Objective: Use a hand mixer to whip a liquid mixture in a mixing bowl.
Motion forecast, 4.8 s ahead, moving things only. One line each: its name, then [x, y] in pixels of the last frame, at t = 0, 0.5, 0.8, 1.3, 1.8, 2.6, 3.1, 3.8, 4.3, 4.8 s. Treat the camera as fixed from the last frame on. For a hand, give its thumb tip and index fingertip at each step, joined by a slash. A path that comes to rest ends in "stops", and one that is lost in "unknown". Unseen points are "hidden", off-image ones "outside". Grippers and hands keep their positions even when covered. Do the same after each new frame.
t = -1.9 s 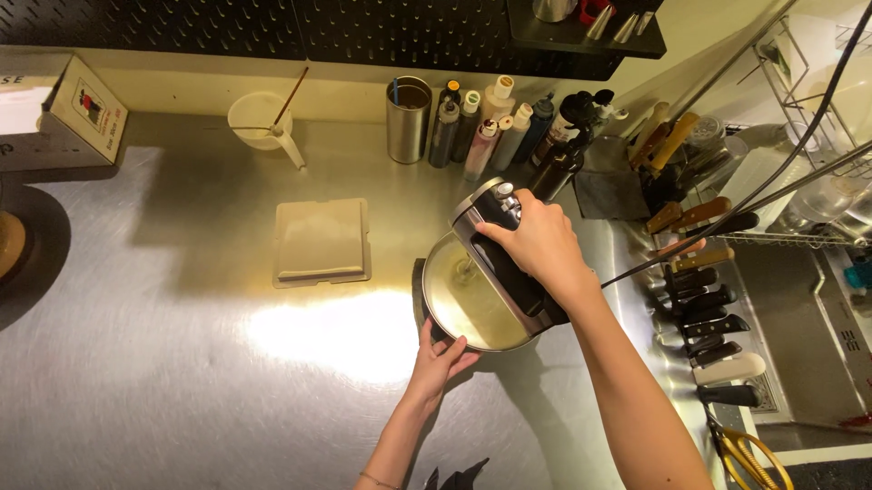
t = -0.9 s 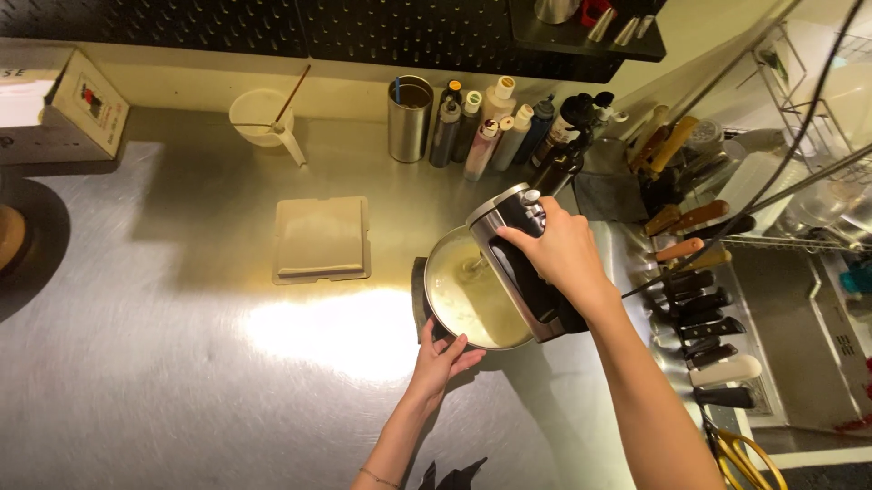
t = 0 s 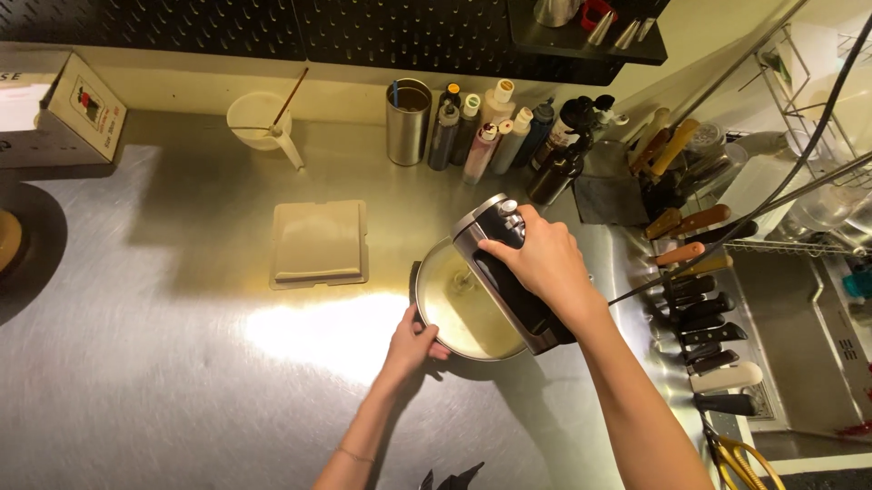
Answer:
left hand: [433, 330]/[415, 307] [421, 292]/[411, 275] [453, 353]/[413, 327] [422, 322]/[411, 283] [427, 320]/[411, 307] [433, 336]/[412, 300] [437, 322]/[414, 295] [433, 325]/[419, 280] [432, 314]/[418, 297] [443, 340]/[414, 305]
right hand: [483, 244]/[517, 219] [485, 247]/[518, 223] [481, 248]/[515, 222] [480, 250]/[512, 223] [477, 252]/[507, 224] [477, 257]/[500, 226] [478, 259]/[503, 228] stops

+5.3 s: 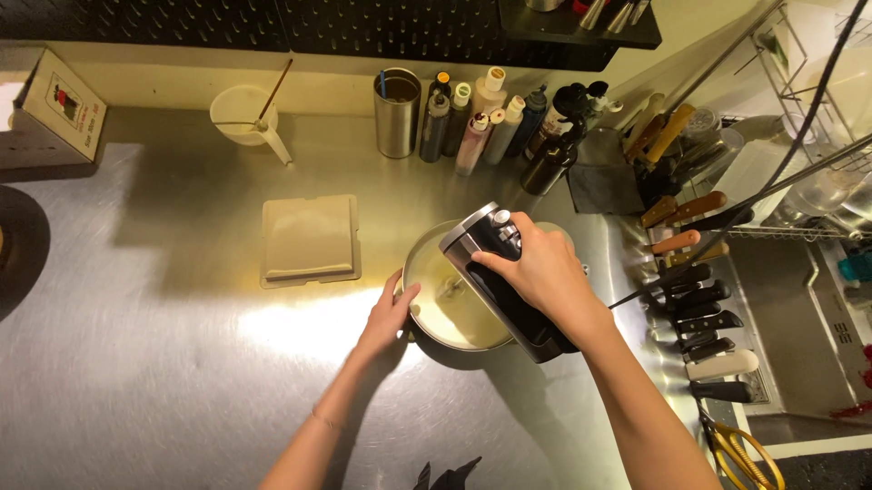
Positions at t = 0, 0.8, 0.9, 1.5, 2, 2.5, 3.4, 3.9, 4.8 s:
black and silver hand mixer: [507, 279] [496, 273] [495, 273] [496, 270] [500, 269] [498, 269] [499, 288] [515, 280] [524, 275]
left hand: [430, 290]/[411, 275] [450, 348]/[410, 315] [449, 348]/[410, 313] [445, 349]/[409, 312] [425, 325]/[408, 283] [453, 342]/[413, 328] [427, 329]/[404, 290] [430, 334]/[403, 302] [458, 344]/[418, 325]
right hand: [478, 258]/[505, 226] [470, 251]/[502, 221] [469, 251]/[502, 221] [471, 247]/[505, 218] [473, 242]/[507, 219] [472, 248]/[503, 221] [470, 270]/[492, 234] [485, 260]/[512, 230] [500, 254]/[531, 227]

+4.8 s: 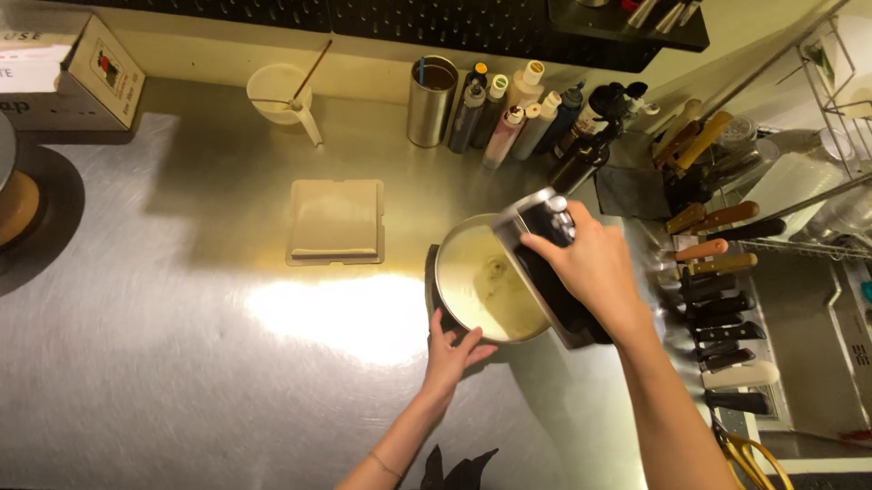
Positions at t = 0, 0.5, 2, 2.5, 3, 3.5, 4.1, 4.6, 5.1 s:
black and silver hand mixer: [550, 267] [538, 267] [540, 264] [530, 254] [526, 253] [523, 251] [546, 289] [550, 267] [529, 258]
right hand: [527, 244]/[559, 220] [509, 246]/[541, 218] [516, 232]/[554, 211] [510, 223]/[547, 202] [503, 221]/[541, 201] [499, 225]/[536, 202] [516, 260]/[548, 234] [525, 241]/[555, 216] [505, 237]/[534, 209]

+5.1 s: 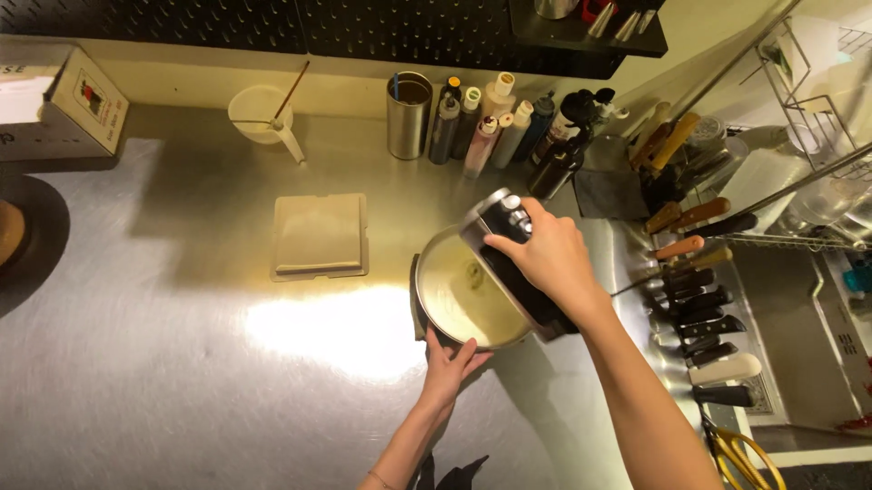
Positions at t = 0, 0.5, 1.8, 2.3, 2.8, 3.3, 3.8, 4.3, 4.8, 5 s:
black and silver hand mixer: [518, 263] [517, 261] [543, 290] [534, 277] [536, 274] [535, 278] [538, 284] [529, 271] [522, 273] [541, 290]
left hand: [470, 342]/[434, 320] [469, 340]/[438, 319] [427, 295]/[404, 284] [485, 342]/[449, 334] [476, 341]/[445, 326] [429, 301]/[417, 292] [454, 337]/[431, 309] [460, 329]/[422, 304] [448, 329]/[420, 291] [430, 311]/[419, 278]
right hand: [493, 244]/[521, 215] [494, 243]/[522, 214] [550, 230]/[536, 217] [523, 231]/[527, 221] [555, 201]/[553, 258] [509, 255]/[535, 221] [518, 259]/[537, 225] [513, 245]/[534, 190] [496, 254]/[517, 209] [508, 268]/[526, 225]

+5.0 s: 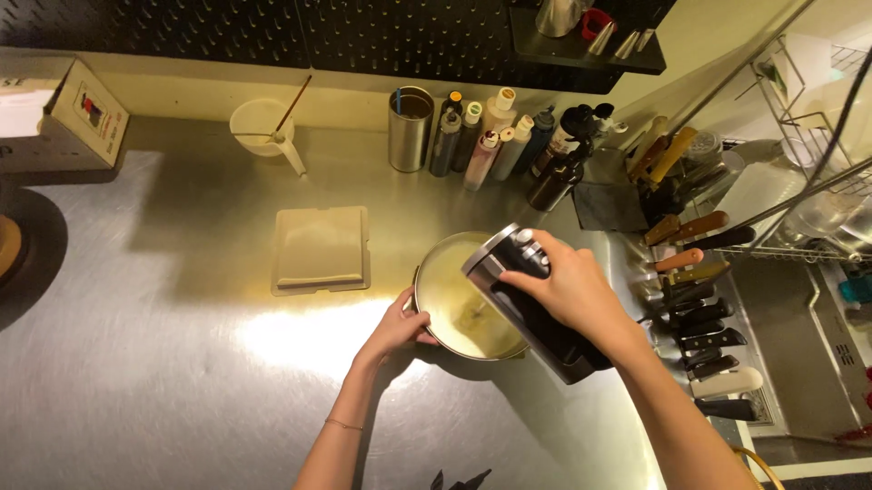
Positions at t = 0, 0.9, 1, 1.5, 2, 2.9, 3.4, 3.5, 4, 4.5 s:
black and silver hand mixer: [534, 302] [519, 275] [519, 289] [533, 299] [531, 290] [517, 282] [519, 268] [515, 276] [521, 272] [523, 285]
left hand: [424, 321]/[413, 288] [447, 342]/[433, 316] [433, 327]/[427, 306] [449, 354]/[421, 336] [439, 343]/[412, 306] [456, 354]/[423, 338] [415, 300]/[414, 280] [414, 290]/[416, 272] [442, 328]/[412, 315] [417, 307]/[420, 280]
right hand: [501, 280]/[518, 237] [502, 259]/[518, 220] [497, 264]/[515, 224] [509, 274]/[527, 235] [505, 267]/[523, 230] [492, 269]/[508, 223] [492, 246]/[519, 213] [482, 254]/[506, 221] [500, 248]/[527, 221] [496, 272]/[511, 225]

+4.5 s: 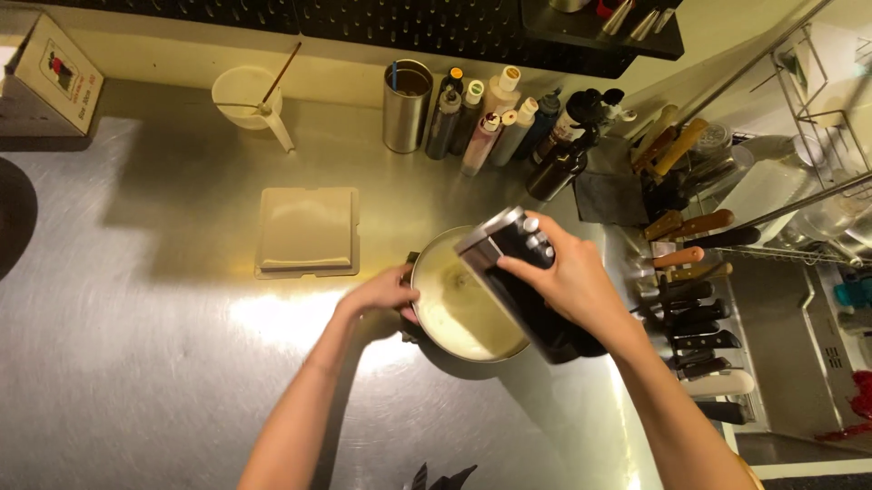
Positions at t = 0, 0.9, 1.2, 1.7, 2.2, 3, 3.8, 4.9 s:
black and silver hand mixer: [529, 284] [526, 309] [526, 288] [528, 303] [517, 280] [545, 282] [535, 284] [548, 307]
left hand: [416, 298]/[420, 270] [443, 344]/[418, 316] [403, 289]/[398, 279] [444, 348]/[411, 319] [429, 322]/[407, 279] [448, 339]/[410, 300] [460, 353]/[427, 337] [456, 347]/[421, 327]
right hand: [501, 270]/[519, 219] [505, 294]/[512, 244] [510, 271]/[526, 224] [504, 279]/[523, 236] [484, 261]/[504, 220] [509, 266]/[525, 219] [509, 271]/[522, 222] [521, 283]/[535, 239]

